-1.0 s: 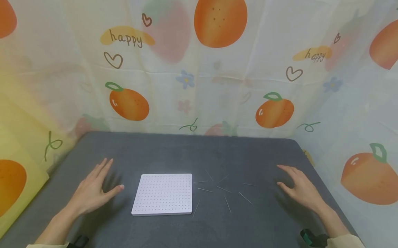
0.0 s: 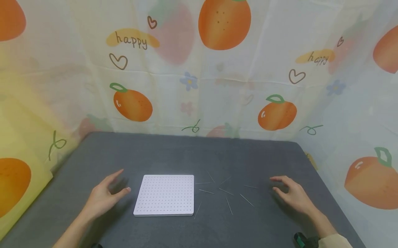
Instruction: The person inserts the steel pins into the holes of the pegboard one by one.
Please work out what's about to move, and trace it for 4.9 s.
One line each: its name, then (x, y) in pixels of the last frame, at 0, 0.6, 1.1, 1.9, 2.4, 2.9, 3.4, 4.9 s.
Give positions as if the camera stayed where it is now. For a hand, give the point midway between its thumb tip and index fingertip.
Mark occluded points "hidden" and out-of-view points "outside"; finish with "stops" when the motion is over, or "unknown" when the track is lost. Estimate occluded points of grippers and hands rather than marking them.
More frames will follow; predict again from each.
thin steel pin: hidden hidden hidden hidden hidden (267, 190) (266, 189) (244, 183)
left hand: (124, 177) (134, 185) (138, 190) stops
right hand: (267, 184) (264, 188) (262, 189) (264, 191) (264, 192) (264, 192) (264, 189) (241, 181)

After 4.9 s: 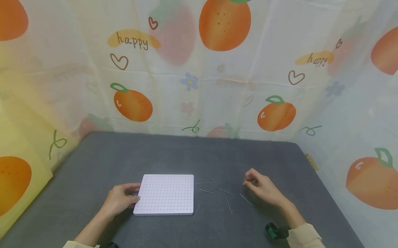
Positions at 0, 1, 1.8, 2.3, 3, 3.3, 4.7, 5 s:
thin steel pin: (243, 183) (208, 181) (186, 185) (177, 186) (174, 188) stops
right hand: (241, 181) (206, 179) (184, 182) (176, 183) (172, 185) (171, 186) (194, 179) (204, 177)

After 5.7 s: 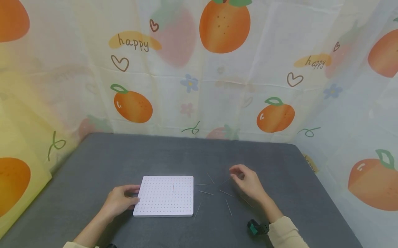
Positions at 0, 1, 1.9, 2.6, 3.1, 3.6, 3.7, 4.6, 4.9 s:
thin steel pin: hidden hidden (249, 187) (249, 188) (248, 187) (248, 181) (248, 178) (236, 175) (227, 177)
right hand: (226, 173) (242, 181) (245, 187) (246, 187) (245, 187) (246, 181) (246, 179) (233, 175) (224, 175)

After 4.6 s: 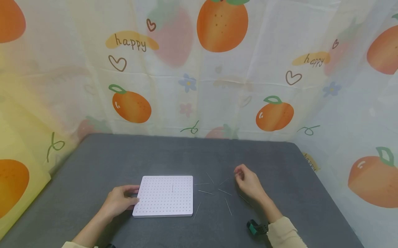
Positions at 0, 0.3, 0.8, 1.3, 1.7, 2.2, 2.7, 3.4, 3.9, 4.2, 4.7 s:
thin steel pin: (235, 174) (226, 176) (212, 178) (198, 181) (190, 182) (183, 184) (177, 185) stops
right hand: (232, 174) (223, 175) (209, 174) (195, 177) (188, 179) (181, 180) (176, 181) (175, 182) stops

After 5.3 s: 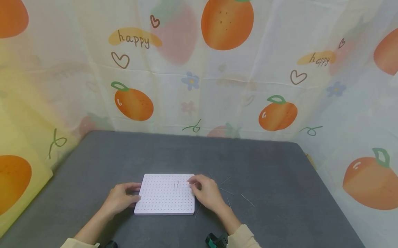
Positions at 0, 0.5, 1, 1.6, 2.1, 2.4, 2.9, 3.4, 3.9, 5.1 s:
right hand: (187, 183) (201, 183) (221, 185) (240, 191) (242, 196) (242, 198) (241, 198) (241, 199) (241, 199) (242, 192)

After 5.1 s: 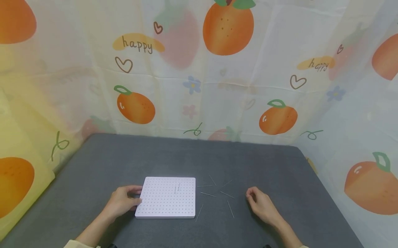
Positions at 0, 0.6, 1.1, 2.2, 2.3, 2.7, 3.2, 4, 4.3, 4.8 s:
thin steel pin: (246, 196) (236, 197) (221, 193) (188, 190) (186, 189) (183, 190) stops
right hand: (243, 195) (234, 195) (218, 190) (187, 186) (185, 185) (181, 186) (180, 187) (181, 187) (187, 188) (203, 188)

